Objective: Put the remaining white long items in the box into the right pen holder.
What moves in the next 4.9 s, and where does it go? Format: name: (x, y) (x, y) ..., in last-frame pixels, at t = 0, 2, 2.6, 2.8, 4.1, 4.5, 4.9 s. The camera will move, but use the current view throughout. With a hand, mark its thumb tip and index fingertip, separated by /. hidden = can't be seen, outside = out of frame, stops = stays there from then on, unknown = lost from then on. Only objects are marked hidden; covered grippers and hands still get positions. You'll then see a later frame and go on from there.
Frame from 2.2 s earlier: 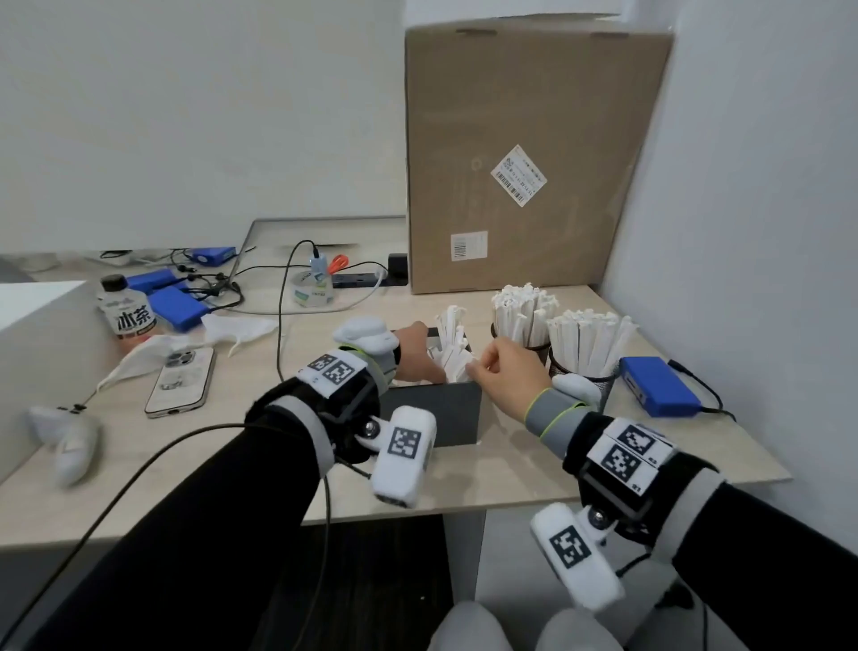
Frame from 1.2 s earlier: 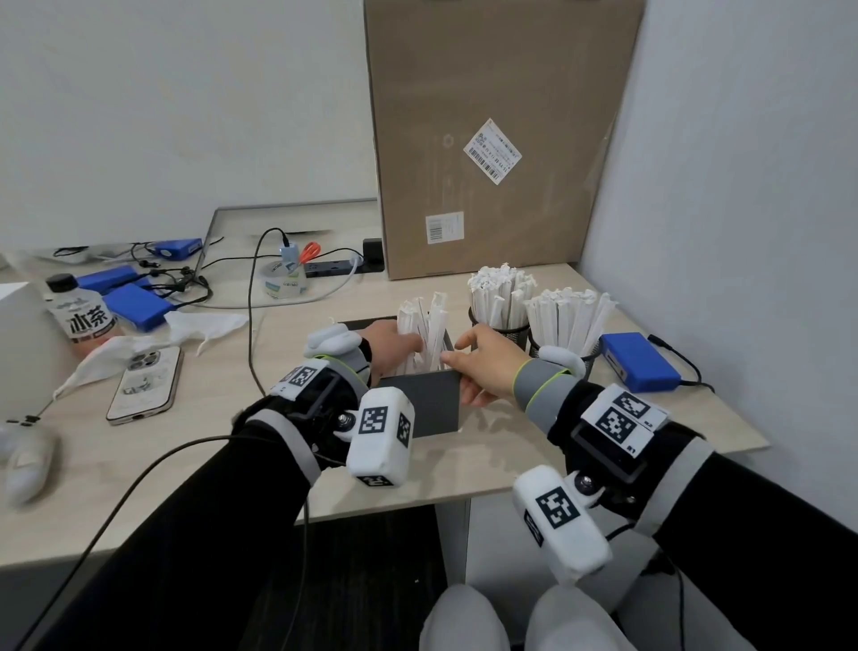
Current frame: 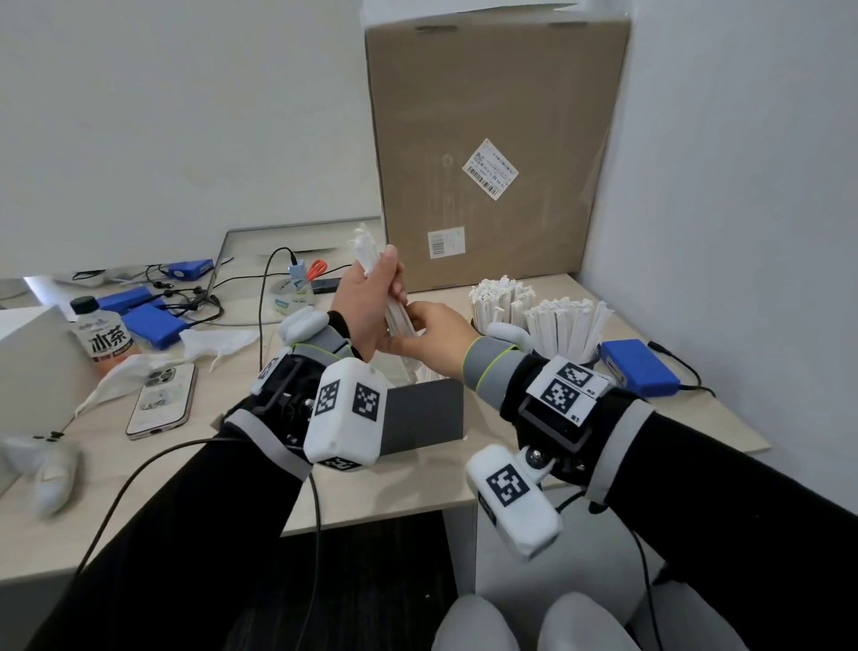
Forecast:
bunch of white wrapped straws: (385, 289) (601, 282) (567, 308) (569, 314) hidden hidden hidden
bunch of white wrapped straws: hidden (420, 334) (407, 311) (397, 303) (391, 282) (410, 270) (446, 260)
left hand: (391, 249)/(400, 272) (433, 359)/(425, 369) (431, 313)/(433, 332) (426, 310)/(430, 321) (409, 246)/(428, 278) (446, 237)/(452, 248) (438, 256)/(432, 272)
right hand: (375, 340)/(392, 336) (578, 292)/(578, 294) (546, 335)/(555, 330) (548, 346)/(563, 337) (466, 267)/(467, 264) (398, 304)/(397, 270) (427, 280)/(414, 272)

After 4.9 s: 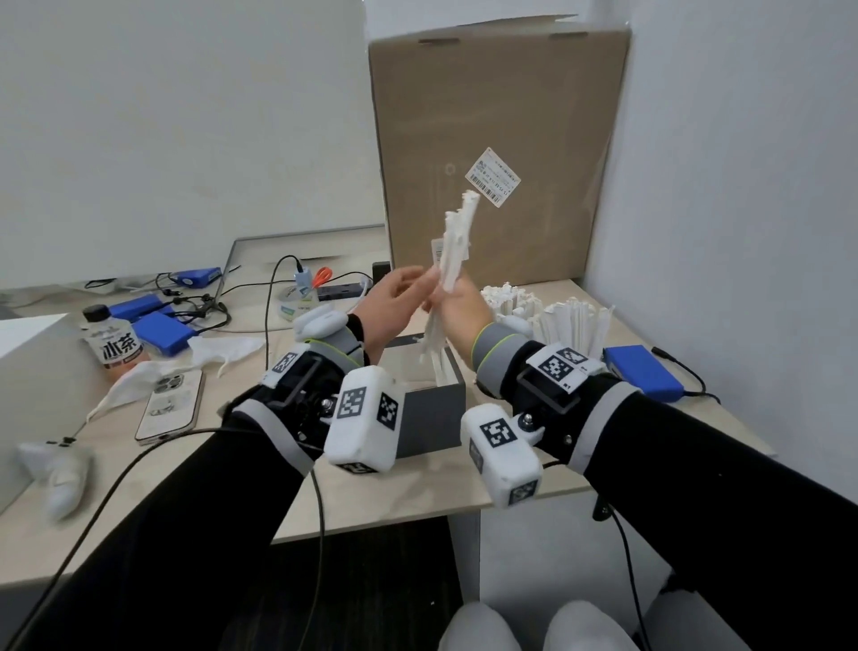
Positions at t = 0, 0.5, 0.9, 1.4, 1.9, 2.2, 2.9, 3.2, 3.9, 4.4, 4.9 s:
bunch of white wrapped straws: (448, 268) (448, 266) (452, 271) (429, 306) (496, 270) (521, 269) (624, 271) (603, 303) (582, 327) hidden hidden
left hand: (440, 265)/(434, 280) (399, 298)/(439, 315) (402, 274)/(433, 293) (479, 215)/(455, 257) (452, 313)/(451, 291) (516, 335)/(520, 335) (581, 372)/(520, 302) (588, 376)/(517, 301) (584, 379)/(519, 310) (583, 378)/(520, 307) (496, 311)/(472, 288)
right hand: (429, 288)/(417, 280) (421, 271)/(417, 282) (429, 280)/(425, 295) (411, 307)/(410, 311) (476, 262)/(451, 284) (497, 269)/(480, 278) (603, 263)/(615, 281) (585, 301)/(594, 311) (567, 341)/(589, 329) (565, 314)/(557, 297) (551, 256)/(541, 260)

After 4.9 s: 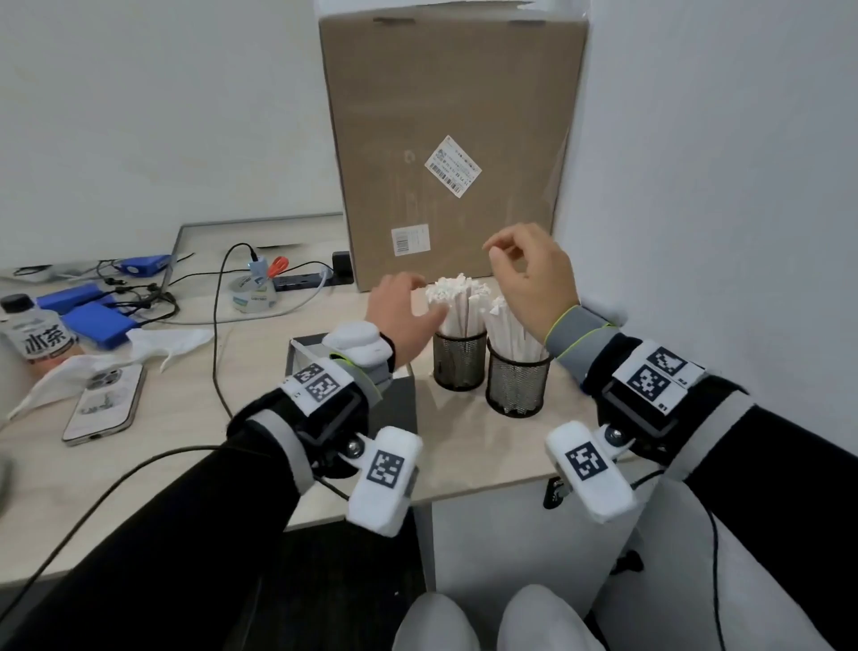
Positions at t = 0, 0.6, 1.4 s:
dark gray open box: (382, 392) (314, 391) (324, 376)
left hand: (446, 303)/(424, 279) (307, 350)/(290, 330) (344, 354)/(353, 331)
right hand: (499, 247)/(489, 251) (411, 357)/(409, 370) (409, 388)/(424, 354)

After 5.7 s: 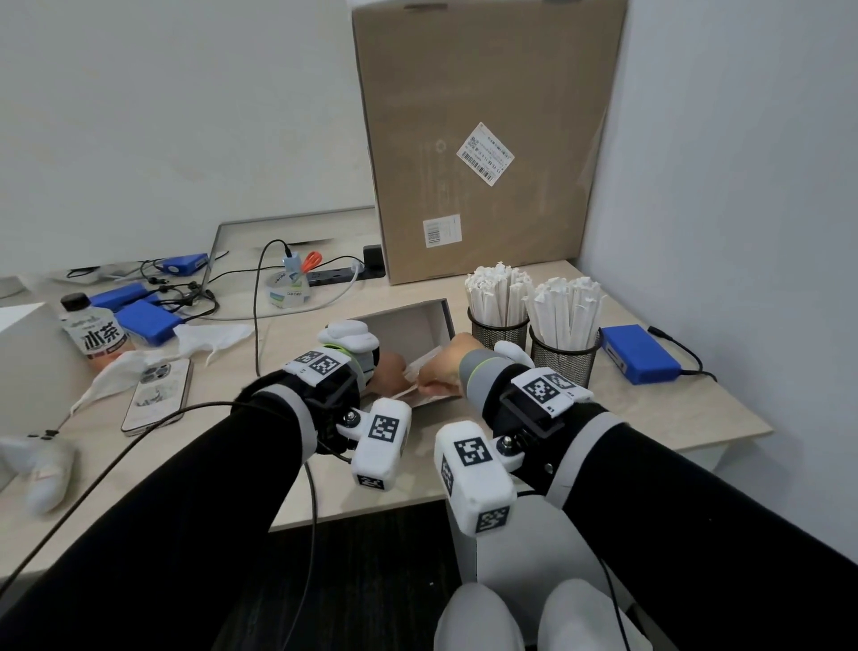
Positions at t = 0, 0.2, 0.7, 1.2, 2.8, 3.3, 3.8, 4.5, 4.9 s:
bunch of white wrapped straws: hidden hidden hidden (388, 282) (394, 406) (411, 361) (521, 323) (668, 288) (645, 274)
right hand: (420, 383)/(429, 369) (438, 352)/(434, 355) (436, 348)/(435, 351) (445, 328)/(447, 328) (368, 370)/(366, 359) (390, 372)/(406, 343) (506, 318)/(517, 338) (661, 259)/(662, 286) (636, 249)/(637, 274)

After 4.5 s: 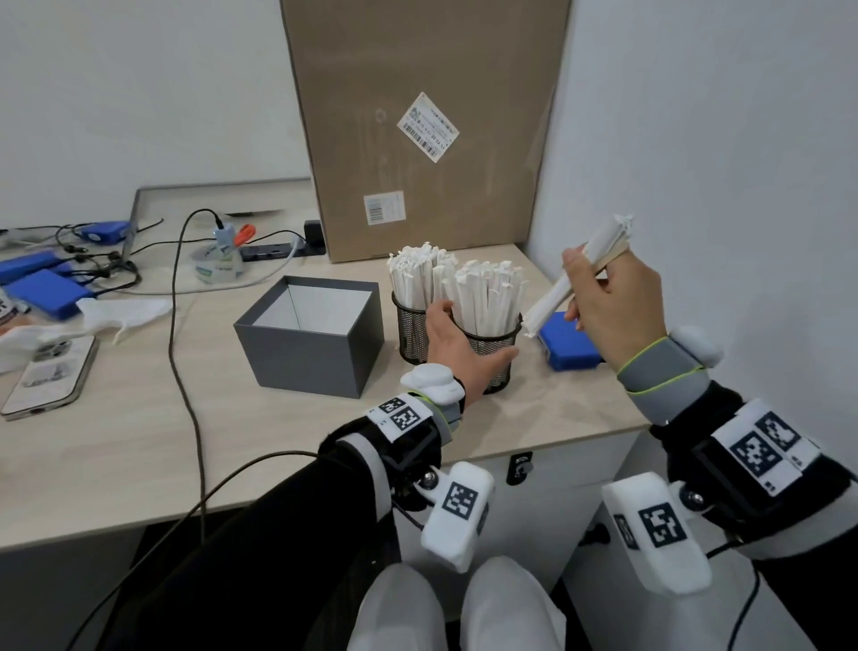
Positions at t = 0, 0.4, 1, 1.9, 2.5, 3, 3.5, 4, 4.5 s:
black mesh pen holder: (488, 358) (488, 358) (488, 358) (488, 358) (488, 358) (488, 358) (478, 377) (480, 372) (484, 371)
black mesh pen holder: (417, 332) (417, 332) (417, 332) (417, 332) (417, 332) (417, 332) (422, 324) (426, 333) (434, 328)
bunch of white wrapped straws: (576, 275) (558, 260) (503, 310) hidden hidden hidden hidden hidden hidden
left hand: (513, 346)/(451, 304) (516, 343)/(452, 295) (508, 361)/(462, 310) (508, 363)/(464, 308) (507, 364)/(463, 311) (509, 364)/(464, 311) (449, 362)/(417, 317) (444, 322)/(392, 300) (433, 298)/(404, 302)
right hand: (568, 244)/(573, 273) (548, 233)/(552, 259) (483, 310)/(504, 323) (428, 268)/(439, 230) (498, 216)/(493, 239) (490, 269)/(493, 258) (476, 372)/(522, 302) (466, 354)/(514, 306) (465, 355)/(490, 329)

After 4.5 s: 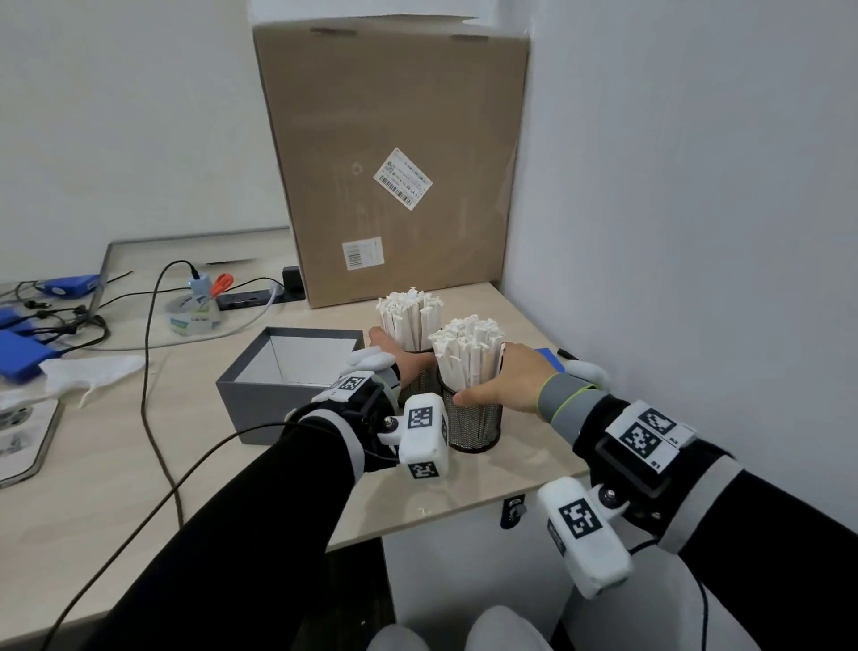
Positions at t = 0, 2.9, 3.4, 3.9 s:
dark gray open box: (288, 381) (288, 381) (351, 325) (389, 288)
black mesh pen holder: (472, 416) (478, 275) stops
black mesh pen holder: (418, 373) (441, 280) stops
right hand: (452, 401)/(474, 373) (349, 351)/(367, 364) (390, 315)/(405, 328) (421, 281)/(433, 279)

